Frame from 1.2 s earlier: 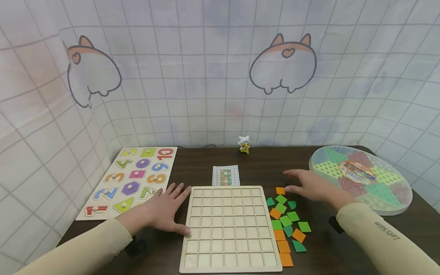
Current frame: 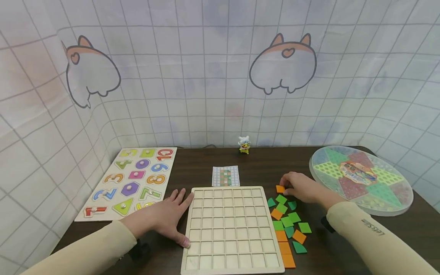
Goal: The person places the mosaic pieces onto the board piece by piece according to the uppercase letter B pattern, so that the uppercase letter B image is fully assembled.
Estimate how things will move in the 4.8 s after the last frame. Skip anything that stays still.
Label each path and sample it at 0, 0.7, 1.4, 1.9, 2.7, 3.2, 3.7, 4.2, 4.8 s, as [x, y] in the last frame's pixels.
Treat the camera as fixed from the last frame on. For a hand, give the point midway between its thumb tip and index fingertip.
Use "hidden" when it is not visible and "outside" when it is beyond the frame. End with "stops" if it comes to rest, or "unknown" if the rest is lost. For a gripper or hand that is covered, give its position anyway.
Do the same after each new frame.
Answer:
orange square tile: [280, 189] [274, 183] [227, 197] [220, 202] stops
right hand: [279, 189] [272, 182] [228, 196] [220, 200] [219, 200] [219, 198] [252, 189] [278, 194] [276, 192]

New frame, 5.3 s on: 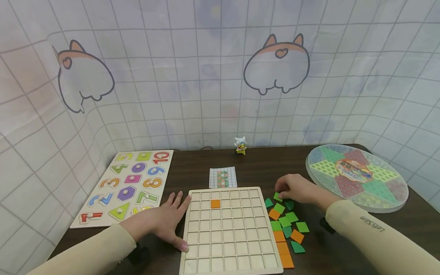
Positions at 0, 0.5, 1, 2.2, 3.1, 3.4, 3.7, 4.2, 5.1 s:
light green square tile: [278, 197] [277, 195] [275, 191] [225, 203] stops
right hand: [274, 194] [273, 194] [272, 191] [225, 202] [225, 201] [227, 197] [244, 191] [271, 194] [268, 201]

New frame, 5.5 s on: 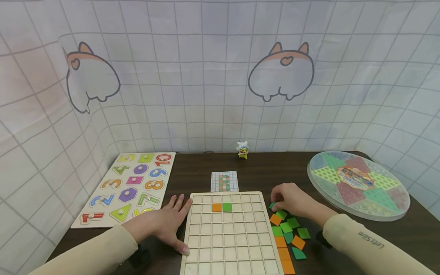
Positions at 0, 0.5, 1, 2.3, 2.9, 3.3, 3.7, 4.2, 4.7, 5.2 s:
dark green quarter-circle tile: [272, 205] [254, 198] [236, 205] stops
light green square tile: [281, 214] [281, 214] [281, 214] [281, 214] [281, 214] [281, 214] [281, 213] [281, 211] [257, 208] [226, 214]
right hand: [269, 205] [255, 197] [238, 202] [238, 204] [255, 198] [275, 208] [277, 212] [278, 209] [257, 205] [227, 212]

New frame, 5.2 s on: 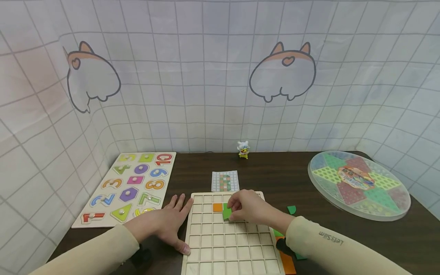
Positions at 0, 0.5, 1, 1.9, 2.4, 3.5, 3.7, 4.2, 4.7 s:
light green square tile: [228, 214] [219, 217] [245, 209] [273, 203] stops
orange square tile: [277, 220] [277, 220] [277, 220] [277, 220] [276, 219] [240, 215] stops
right hand: [228, 212] [221, 214] [245, 206] [271, 203] [273, 217] [240, 214] stops

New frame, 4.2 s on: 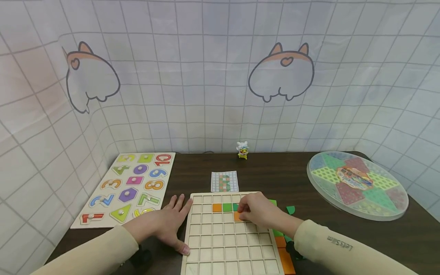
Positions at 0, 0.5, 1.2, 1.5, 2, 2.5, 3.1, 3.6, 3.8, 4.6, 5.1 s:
dark green quarter-circle tile: [289, 239] [289, 239] [289, 239] [289, 239] [289, 240] [289, 237] [277, 230] [247, 226] [243, 227] [239, 227] [238, 227]
right hand: [237, 213] [238, 213] [274, 213] [282, 227] [284, 239] [283, 237] [273, 224] [248, 220] [244, 221] stops

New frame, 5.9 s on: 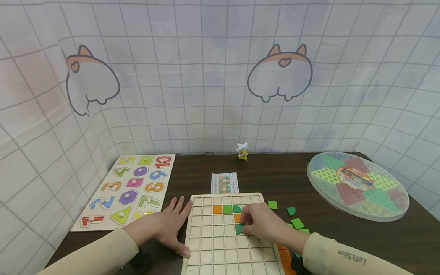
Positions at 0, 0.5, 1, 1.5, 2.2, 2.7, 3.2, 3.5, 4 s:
light green square tile: [287, 229] [287, 229] [287, 229] [287, 229] [285, 225] [254, 225] [231, 229] stops
right hand: [240, 226] [241, 226] [262, 216] [284, 219] [282, 225] [253, 224] [231, 229] stops

